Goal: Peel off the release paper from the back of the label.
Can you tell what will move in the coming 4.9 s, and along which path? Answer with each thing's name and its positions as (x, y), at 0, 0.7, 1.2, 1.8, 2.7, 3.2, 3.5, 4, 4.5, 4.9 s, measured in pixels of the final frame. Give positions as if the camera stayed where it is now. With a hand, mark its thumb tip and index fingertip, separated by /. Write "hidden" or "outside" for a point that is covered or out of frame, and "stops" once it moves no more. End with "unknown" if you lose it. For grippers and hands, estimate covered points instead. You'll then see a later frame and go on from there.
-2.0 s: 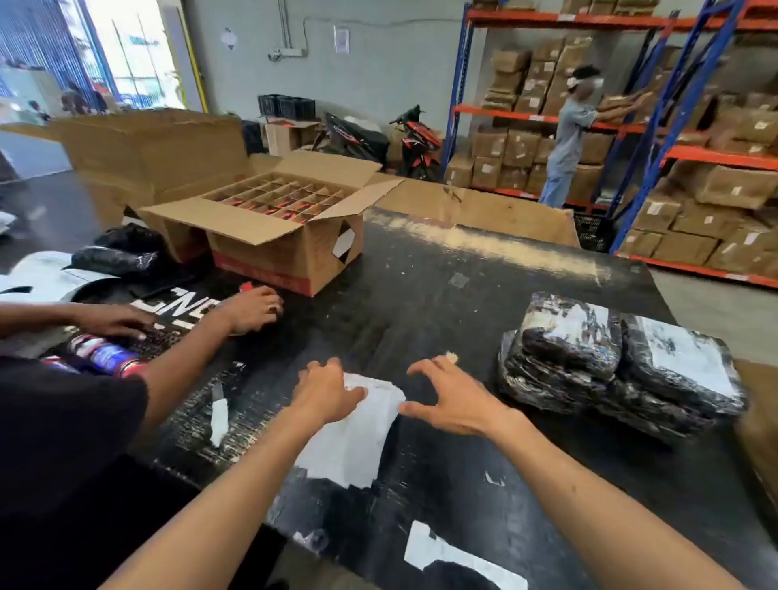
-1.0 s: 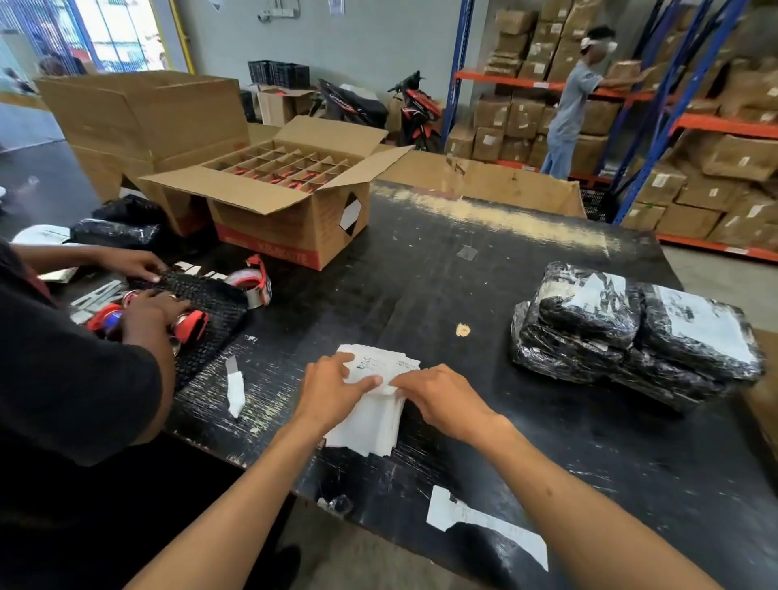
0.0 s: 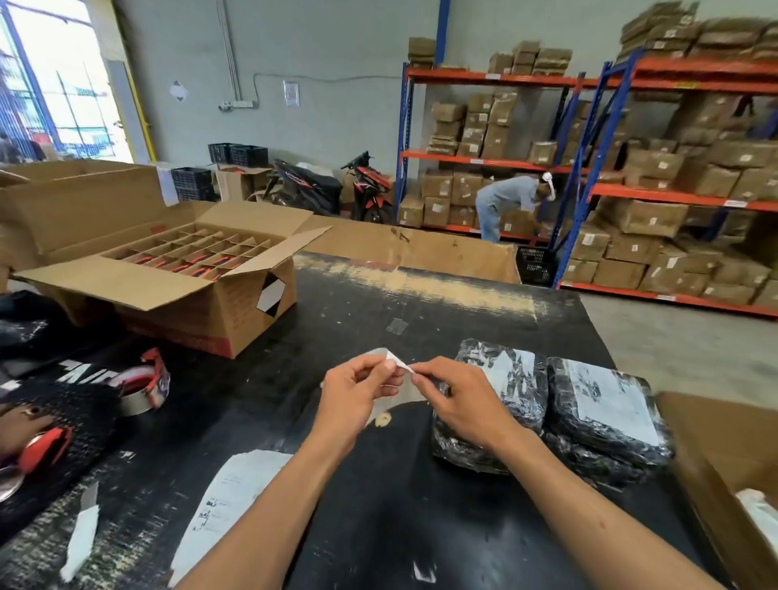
white shipping label: (389, 383) (407, 342) (429, 334) (434, 397) (431, 407) (427, 404) (428, 404) (422, 413) (417, 404) (417, 413)
left hand: (390, 364)/(397, 366) (418, 345)/(418, 350) (427, 345)/(425, 340) (443, 355)/(438, 342) (441, 360)/(424, 347) (437, 362)/(423, 345) (437, 362)/(422, 345) (431, 367)/(418, 348) (430, 362)/(428, 365) (424, 371)/(419, 362)
right hand: (413, 376)/(405, 367) (438, 360)/(431, 349) (446, 353)/(441, 346) (450, 351)/(442, 340) (450, 365)/(446, 338) (445, 365)/(439, 338) (444, 369)/(438, 338) (438, 366)/(435, 364) (437, 372)/(432, 366) (432, 372)/(429, 369)

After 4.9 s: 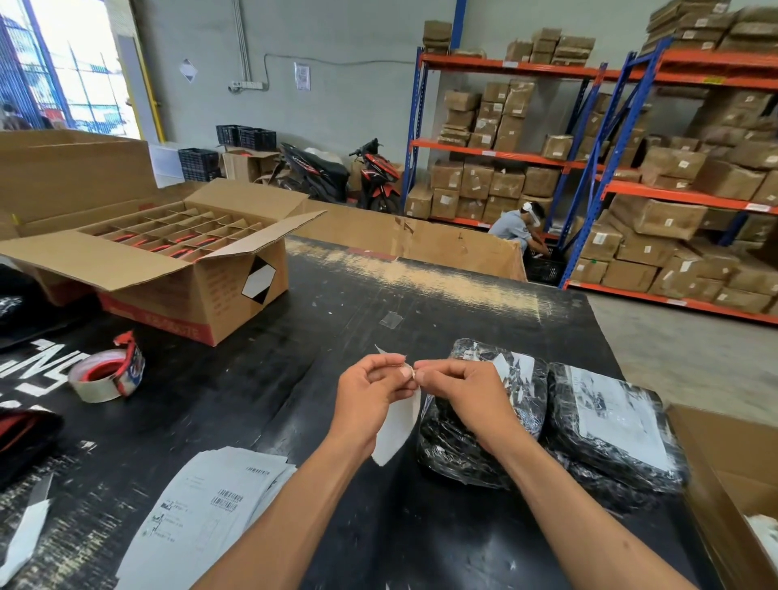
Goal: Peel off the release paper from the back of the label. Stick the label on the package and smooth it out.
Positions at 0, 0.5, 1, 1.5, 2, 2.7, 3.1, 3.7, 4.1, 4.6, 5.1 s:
white shipping label: (399, 420) (393, 422) (407, 404) (401, 380) (421, 318) (446, 315) (470, 332) (498, 348) (501, 366) (499, 363) (498, 372)
white release paper: hidden hidden (400, 425) (403, 405) (373, 385) (322, 378) stops
left hand: (409, 373)/(404, 363) (404, 377)/(396, 363) (390, 384)/(389, 369) (386, 372)/(390, 380) (332, 423)/(336, 422) (377, 293)/(413, 340) (449, 326)/(452, 319) (471, 345)/(479, 325) (471, 348)/(471, 332) (469, 348)/(470, 336) (467, 358)/(469, 345)
right hand: (418, 376)/(414, 372) (407, 380)/(407, 374) (426, 367)/(435, 394) (427, 353)/(419, 363) (478, 286)/(465, 297) (494, 327)/(474, 317) (528, 350)/(512, 338) (532, 368)/(533, 365) (533, 385)/(550, 377) (534, 383)/(548, 375) (531, 388)/(542, 378)

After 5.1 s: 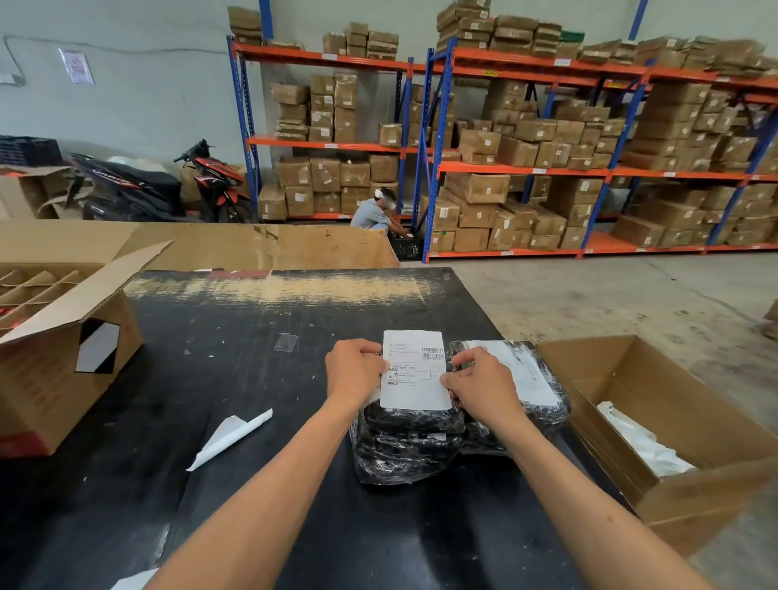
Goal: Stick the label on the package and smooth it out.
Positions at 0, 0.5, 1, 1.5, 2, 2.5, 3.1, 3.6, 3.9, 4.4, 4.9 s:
white shipping label: (415, 370) (411, 373) (405, 383) (407, 374) (393, 388) (393, 389) (388, 388) (397, 401) (489, 437) (629, 532) (624, 531)
black plastic-wrapped package: (413, 394) (413, 394) (413, 394) (413, 394) (413, 394) (396, 397) (395, 398) (398, 407) (482, 441) (618, 541) (613, 542)
left hand: (383, 366)/(381, 352) (372, 361)/(381, 360) (366, 369)/(365, 355) (378, 378)/(363, 361) (361, 384)/(335, 377) (350, 367)/(335, 378) (350, 346)/(343, 367) (352, 376)/(345, 391) (433, 408)/(410, 414) (582, 505)/(552, 527) (583, 517)/(565, 534)
right hand: (447, 375)/(453, 362) (425, 387)/(419, 380) (383, 352)/(380, 337) (419, 369)/(442, 356) (430, 377)/(436, 371) (423, 356)/(450, 363) (428, 347)/(430, 354) (437, 373)/(434, 398) (532, 393)/(525, 412) (658, 502)/(660, 529) (646, 495)/(640, 508)

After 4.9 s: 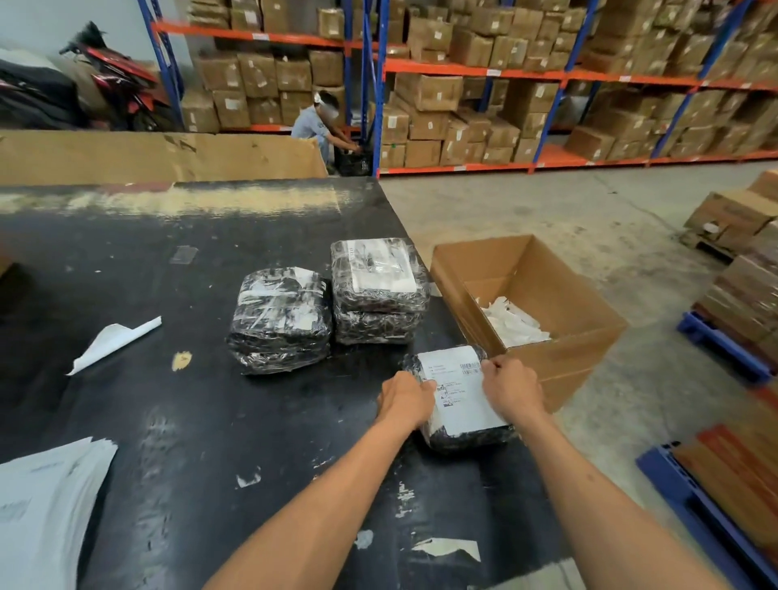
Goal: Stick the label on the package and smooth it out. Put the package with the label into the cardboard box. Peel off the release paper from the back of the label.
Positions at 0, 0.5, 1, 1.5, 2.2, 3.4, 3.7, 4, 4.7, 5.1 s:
white shipping label: (459, 388) (434, 382) stops
black plastic-wrapped package: (458, 399) (426, 389) stops
white shipping label: hidden outside outside (15, 527) outside (122, 366) (153, 351) (158, 348) (130, 327) (35, 274)
white release paper: hidden hidden hidden hidden hidden hidden hidden hidden (191, 341) (158, 309)
left hand: (432, 381)/(420, 397) (268, 380)/(274, 383) outside outside outside (98, 326)/(112, 319) (128, 314)/(141, 308) (130, 309)/(141, 306) (113, 295)/(123, 308) outside
right hand: (489, 362)/(486, 373) (331, 352)/(325, 351) outside/(76, 507) (94, 467)/(102, 473) (70, 457)/(76, 464) (130, 325)/(127, 329) (160, 306)/(152, 313) (162, 300)/(151, 311) (163, 309)/(160, 321) (178, 325)/(176, 339)

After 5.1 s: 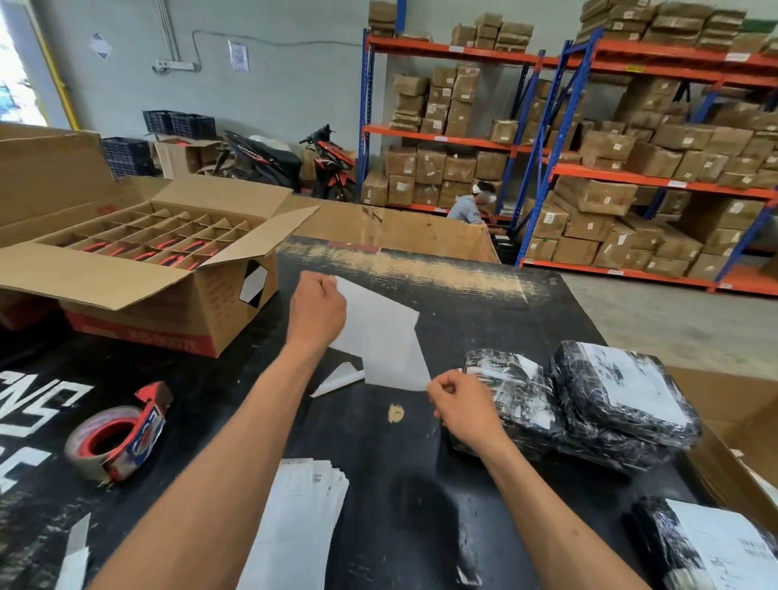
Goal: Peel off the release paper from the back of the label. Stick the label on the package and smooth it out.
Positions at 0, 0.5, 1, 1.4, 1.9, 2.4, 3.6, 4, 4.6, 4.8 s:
white shipping label: (371, 320) (325, 257) (382, 326) (455, 317) (519, 361) (518, 379) (513, 382) (511, 381) (502, 393) (508, 388)
white release paper: (396, 361) (371, 404) (361, 421) stops
left hand: (327, 277)/(331, 293) (285, 213)/(285, 219) (357, 292)/(355, 298) (458, 329)/(460, 329) (479, 355)/(483, 341) (486, 373)/(488, 349) (484, 380)/(489, 360) (472, 371)/(472, 362) stops
right hand: (432, 386)/(428, 399) (388, 389)/(394, 405) (419, 322)/(389, 360) (486, 328)/(480, 329) (548, 373)/(550, 366) (549, 394)/(550, 384) (542, 414)/(532, 388) (506, 406)/(496, 386) (491, 349)/(486, 342) (512, 335)/(505, 353)

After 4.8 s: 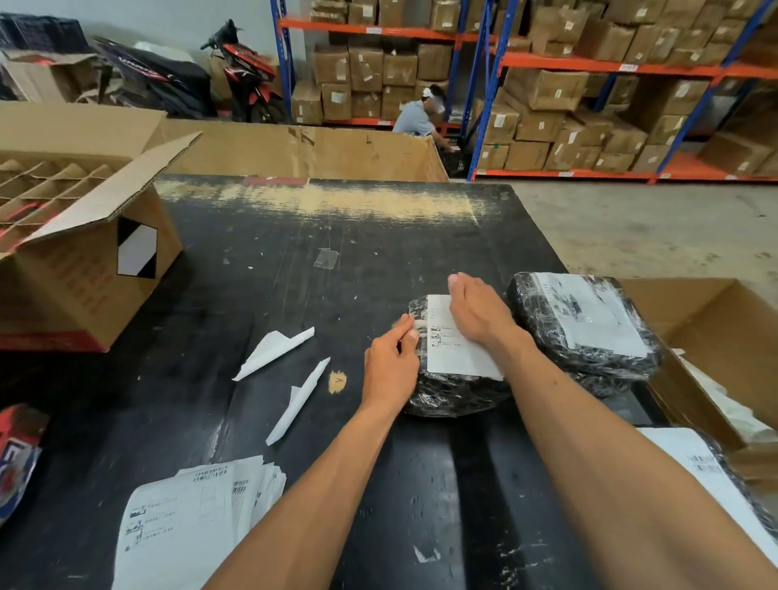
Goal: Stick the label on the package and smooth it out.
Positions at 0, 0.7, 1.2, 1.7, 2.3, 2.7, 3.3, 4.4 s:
white shipping label: (458, 337) (446, 355) (443, 366) (439, 370) (441, 375) (441, 370) (437, 368) (440, 376)
black plastic-wrapped package: (455, 348) (455, 348) (439, 378) (436, 378) (441, 385) (439, 380) (434, 379) (441, 396)
left hand: (411, 332)/(412, 317) (414, 342)/(389, 359) (414, 347)/(380, 369) (414, 328)/(370, 342) (416, 330)/(382, 346) (413, 328)/(376, 344) (408, 325)/(368, 342) (391, 350)/(382, 368)
right hand: (457, 277)/(453, 296) (472, 337)/(498, 341) (465, 335)/(492, 348) (456, 321)/(514, 332) (469, 325)/(461, 322) (479, 321)/(465, 321) (449, 317)/(471, 346) (500, 361)/(496, 376)

